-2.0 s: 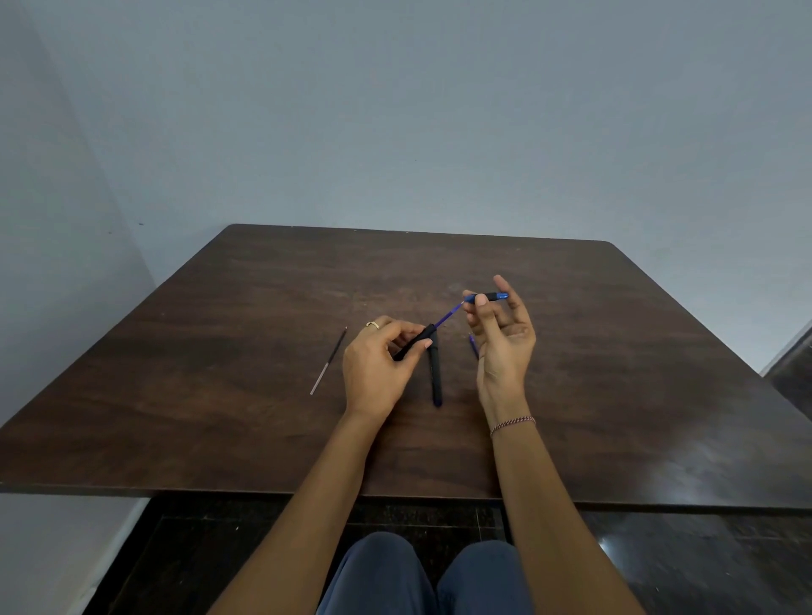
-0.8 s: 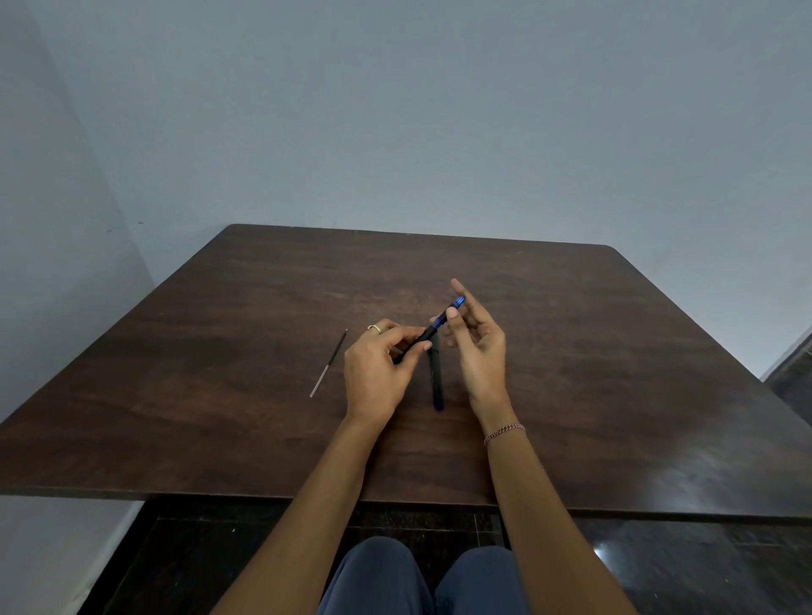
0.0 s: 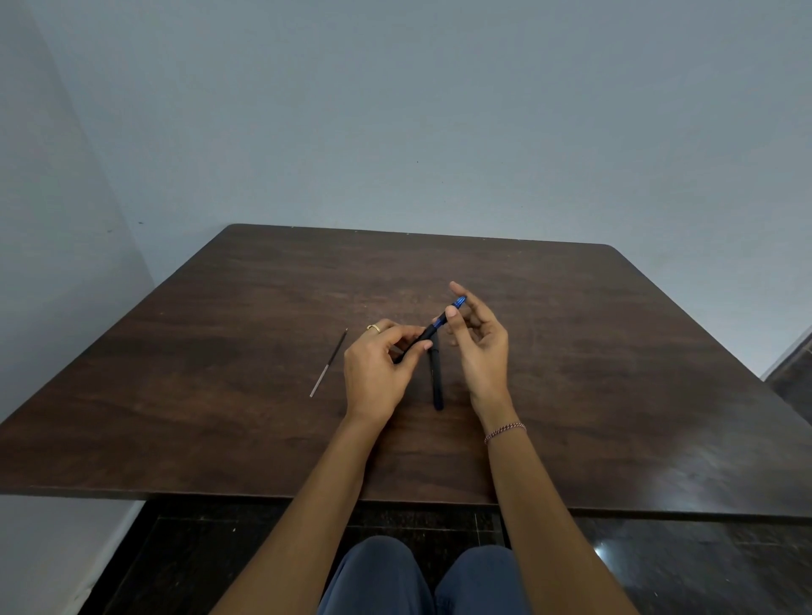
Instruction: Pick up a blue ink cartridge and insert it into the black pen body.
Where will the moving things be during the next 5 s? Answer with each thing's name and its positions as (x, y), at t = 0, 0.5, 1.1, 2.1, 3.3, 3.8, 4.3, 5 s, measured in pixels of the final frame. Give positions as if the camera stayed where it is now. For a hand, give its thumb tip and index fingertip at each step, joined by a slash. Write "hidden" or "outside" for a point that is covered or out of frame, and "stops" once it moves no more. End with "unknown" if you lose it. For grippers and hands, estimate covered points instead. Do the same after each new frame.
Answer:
black pen body: (415, 344) (417, 342) (424, 336) (427, 332) stops
right hand: (446, 309)/(449, 285) (452, 311)/(446, 288) (441, 313)/(441, 292) (444, 312)/(440, 293) (437, 319)/(443, 294) (452, 308)/(442, 300) (438, 317)/(441, 294) (451, 309)/(448, 300)

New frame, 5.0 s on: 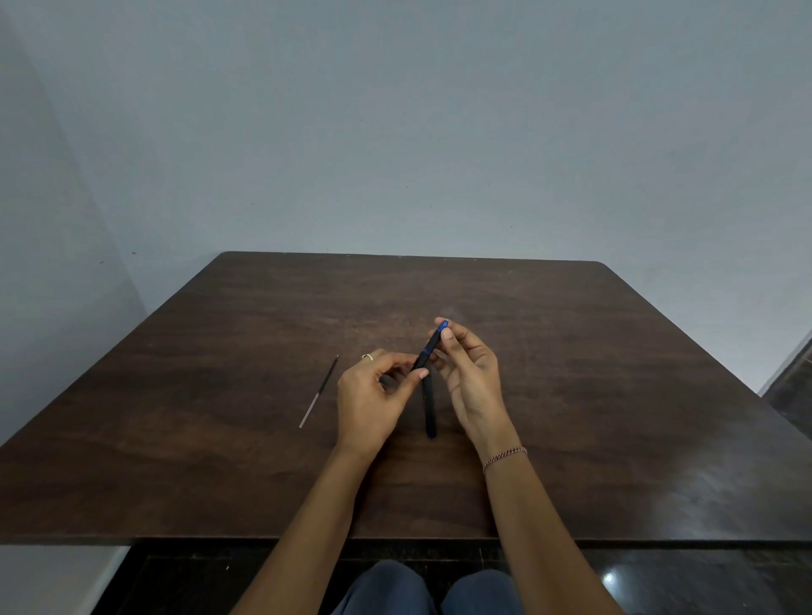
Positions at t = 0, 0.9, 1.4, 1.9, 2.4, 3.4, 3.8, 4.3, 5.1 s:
black pen body: (422, 359) (424, 361) (423, 360) (424, 360) (423, 360) (420, 360) (421, 359) (421, 359) (396, 345)
black pen grip section with blue tip: (435, 337) (438, 338) (435, 337) (437, 344) (437, 341) (433, 337) (434, 337) (433, 338) (402, 321)
left hand: (425, 373)/(420, 357) (427, 373)/(419, 359) (425, 372)/(416, 360) (427, 373)/(420, 361) (426, 372)/(420, 361) (424, 371)/(416, 359) (425, 371)/(417, 358) (424, 370)/(418, 358) (397, 352)/(390, 345)
right hand: (441, 333)/(437, 324) (433, 342)/(438, 320) (426, 346)/(434, 316) (442, 333)/(436, 329) (434, 336)/(438, 322) (426, 347)/(435, 309) (437, 334)/(443, 308) (441, 331)/(429, 323) (413, 350)/(411, 355)

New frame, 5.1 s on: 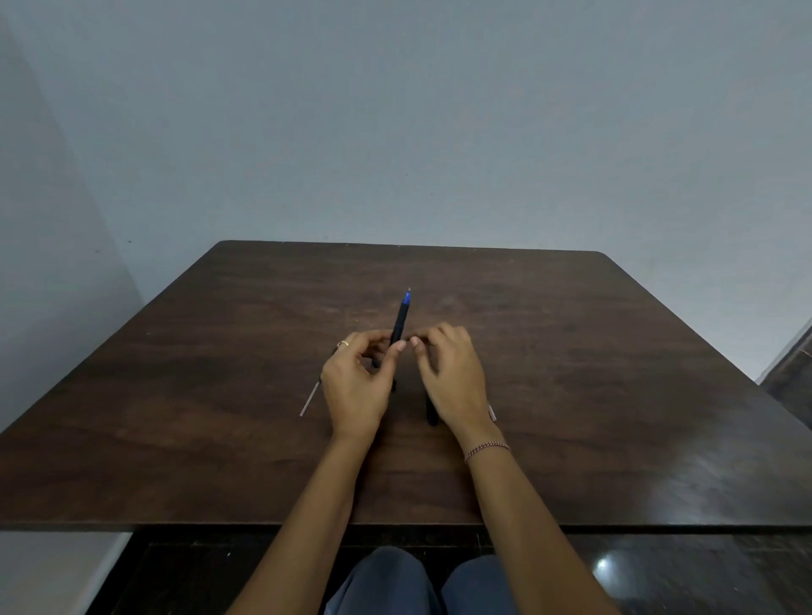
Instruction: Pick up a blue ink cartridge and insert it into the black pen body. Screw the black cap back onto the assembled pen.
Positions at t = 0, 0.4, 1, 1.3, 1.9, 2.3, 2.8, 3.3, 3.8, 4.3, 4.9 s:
black pen body: (397, 334) (373, 324) (374, 322) (379, 324) (417, 341) (424, 349) (424, 349) (423, 347) (432, 344) (453, 346) (453, 351)
black pen grip section with blue tip: (403, 309) (374, 301) (374, 299) (379, 301) (427, 321) (438, 332) hidden hidden hidden hidden hidden
black pen cap with blue clip: hidden hidden hidden (401, 341) (460, 314) (477, 310) (462, 314) (442, 320) (450, 315) (481, 317) (474, 321)
left hand: (398, 340)/(391, 333) (375, 331)/(367, 326) (377, 330)/(367, 325) (383, 333)/(373, 327) (417, 354)/(411, 344) (421, 362)/(415, 348) (422, 363)/(417, 349) (421, 360)/(415, 347) (431, 366)/(425, 341) (445, 389)/(442, 350) (447, 403)/(431, 360)
right hand: (414, 339)/(412, 343) (383, 363)/(390, 364) (381, 359)/(390, 341) (396, 342)/(409, 326) (462, 317)/(474, 296) (479, 311)/(494, 297) (463, 316)/(478, 295) (436, 324)/(447, 299) (433, 331)/(464, 294) (466, 322)/(489, 300) (446, 333)/(480, 303)

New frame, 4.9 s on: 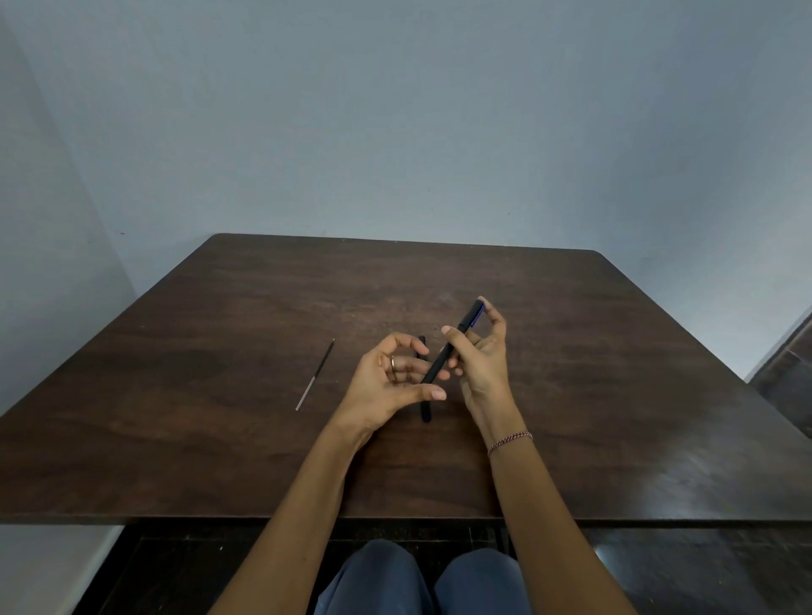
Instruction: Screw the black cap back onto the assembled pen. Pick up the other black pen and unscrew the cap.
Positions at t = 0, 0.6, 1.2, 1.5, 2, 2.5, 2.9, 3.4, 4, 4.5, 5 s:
black pen body: (449, 347) (453, 347) (541, 372) (552, 375) (543, 381) stops
black pen cap with blue clip: (471, 317) (468, 315) (535, 338) (542, 342) (533, 353) stops
black pen with blue tip: (425, 403) (425, 403) (425, 403) (425, 403) (425, 403) (425, 403) (425, 403) (425, 403) (425, 376) (425, 375) (442, 346)
black pen cap with blue clip: (422, 342) (422, 342) (422, 342) (422, 342) (422, 342) (422, 342) (422, 342) (422, 342) (421, 341) (422, 338) (439, 300)
left hand: (443, 398)/(427, 356) (462, 403)/(430, 349) (573, 422)/(521, 315) (588, 420)/(531, 318) (581, 415)/(522, 321) (576, 416)/(519, 330) (583, 412)/(522, 331) (447, 351)/(411, 334) (431, 419)/(428, 360) (429, 418)/(427, 362) (426, 342)/(409, 319)
right hand: (443, 329)/(477, 299) (448, 317)/(467, 303) (557, 296)/(526, 321) (568, 302)/(533, 328) (544, 321)/(530, 340) (542, 322)/(531, 339) (547, 318)/(530, 333) (571, 303)/(544, 315) (427, 322)/(427, 326) (415, 331)/(423, 330) (431, 314)/(446, 295)

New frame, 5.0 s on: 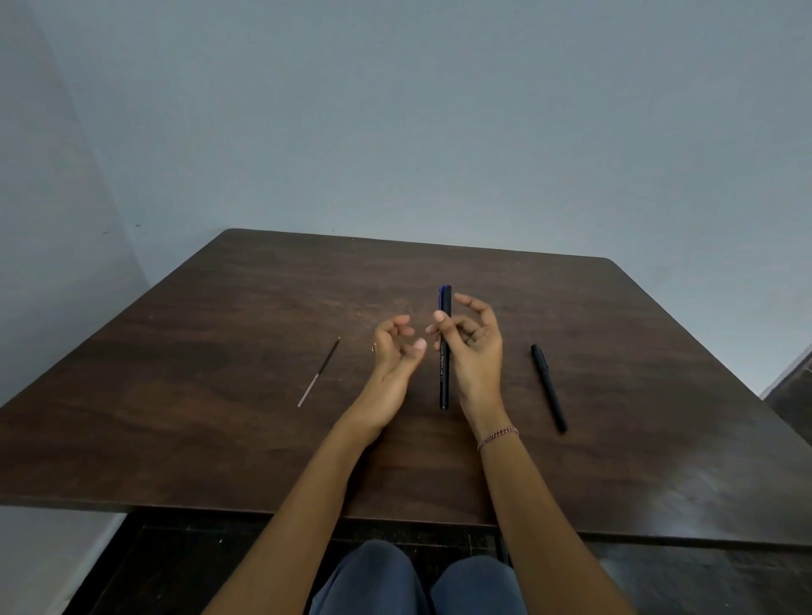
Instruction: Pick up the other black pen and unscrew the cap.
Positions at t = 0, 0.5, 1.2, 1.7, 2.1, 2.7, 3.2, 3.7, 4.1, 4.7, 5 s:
black pen with blue tip: (445, 349) (423, 359) (400, 353) (395, 339) (414, 339) (423, 333) (405, 342) (402, 351) (405, 349) (417, 350) (410, 353)
black pen cap with blue clip: (445, 302) (414, 311) (388, 302) (375, 295) (345, 303) (393, 339) (390, 351) (390, 351) (390, 351) hidden hidden
left hand: (430, 344)/(414, 320) (408, 314)/(430, 314) (394, 309)/(410, 318) (379, 301)/(392, 292) (356, 307)/(351, 301) (397, 335)/(379, 324) (381, 305)/(388, 297) (388, 303)/(408, 302) (392, 303)/(400, 298) (398, 305)/(412, 302) (409, 319)/(419, 301)
right hand: (436, 315)/(453, 297) (411, 330)/(421, 327) (397, 351)/(397, 364) (395, 355)/(401, 356) (414, 347)/(421, 347) (419, 339)/(425, 336) (403, 348)/(400, 345) (397, 358)/(394, 350) (395, 360)/(403, 340) (389, 365)/(396, 355) (388, 361)/(389, 353)

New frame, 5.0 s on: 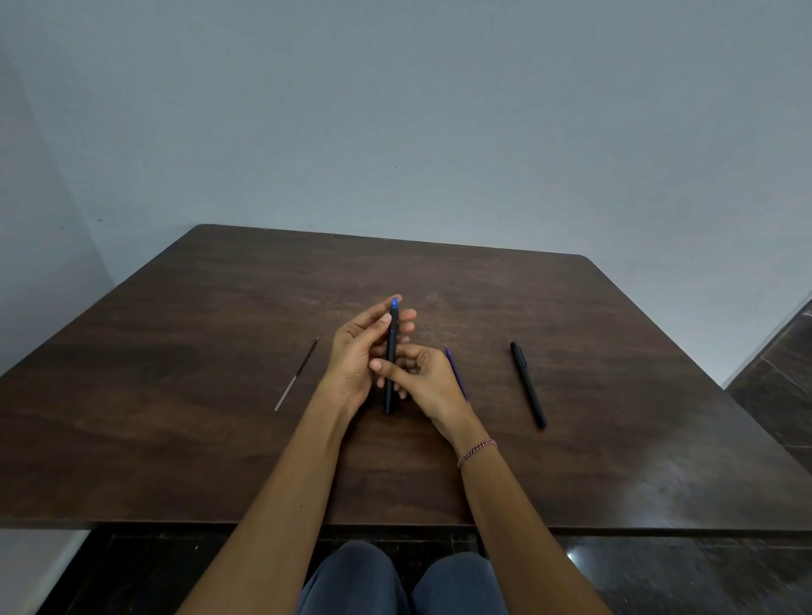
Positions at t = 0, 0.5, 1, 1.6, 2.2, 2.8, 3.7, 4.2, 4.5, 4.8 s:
left hand: (390, 319)/(400, 301) (373, 306)/(391, 297) (376, 312)/(372, 285) (389, 313)/(383, 289) (381, 307)/(387, 289) (382, 312)/(394, 295) (398, 318)/(402, 302) (391, 313)/(392, 309) (370, 303)/(396, 301) (385, 310)/(396, 306)
right hand: (369, 362)/(369, 353) (377, 353)/(372, 348) (378, 350)/(374, 343) (382, 346)/(378, 345) (383, 346)/(379, 345) (383, 345)/(379, 346) (384, 344)/(380, 342) (382, 346)/(383, 327) stops

